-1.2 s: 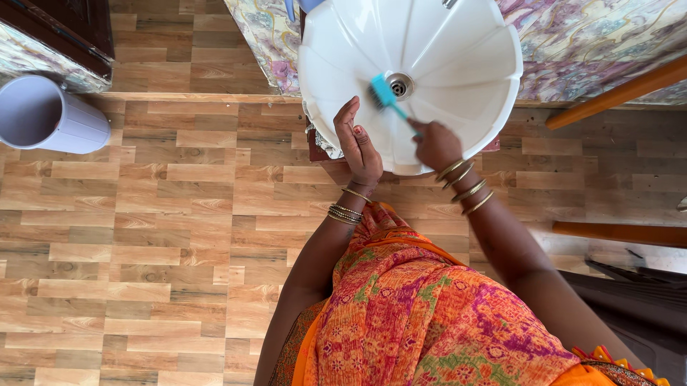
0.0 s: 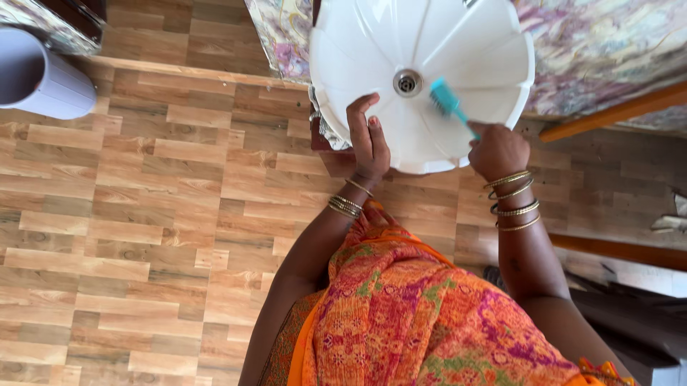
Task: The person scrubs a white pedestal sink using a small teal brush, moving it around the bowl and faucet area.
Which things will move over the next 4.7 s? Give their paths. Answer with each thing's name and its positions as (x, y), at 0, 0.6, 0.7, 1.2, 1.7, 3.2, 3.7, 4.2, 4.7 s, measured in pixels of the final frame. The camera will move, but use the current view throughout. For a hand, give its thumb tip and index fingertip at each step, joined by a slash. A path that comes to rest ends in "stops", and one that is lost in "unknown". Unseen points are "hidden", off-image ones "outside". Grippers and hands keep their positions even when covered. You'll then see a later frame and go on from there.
teal scrub brush: (451, 105) (420, 81) (430, 77) (417, 94) (422, 83) (458, 48) (431, 70) (425, 63) (417, 75)
left hand: (372, 116)/(375, 95) (373, 112)/(375, 94) (372, 111)/(375, 93) (373, 112)/(377, 95) (372, 113)/(377, 95) (382, 116)/(388, 97) (385, 116)/(392, 97) stops
right hand: (473, 144)/(466, 127) (451, 121)/(442, 102) (459, 120)/(451, 100) (451, 130)/(437, 114) (452, 119)/(442, 100) (460, 97)/(462, 78) (439, 118)/(441, 94) (441, 110)/(441, 87) (430, 120)/(431, 97)

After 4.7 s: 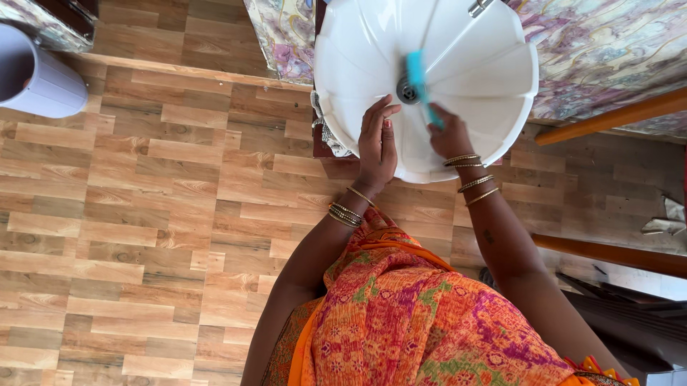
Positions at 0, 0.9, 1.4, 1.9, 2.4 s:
teal scrub brush: (419, 81) (416, 86) (421, 87) (433, 87) (421, 96)
right hand: (430, 127)/(432, 104) (448, 123)/(437, 105) (453, 122)/(442, 104) (469, 116)/(454, 101) (456, 132)/(446, 115)

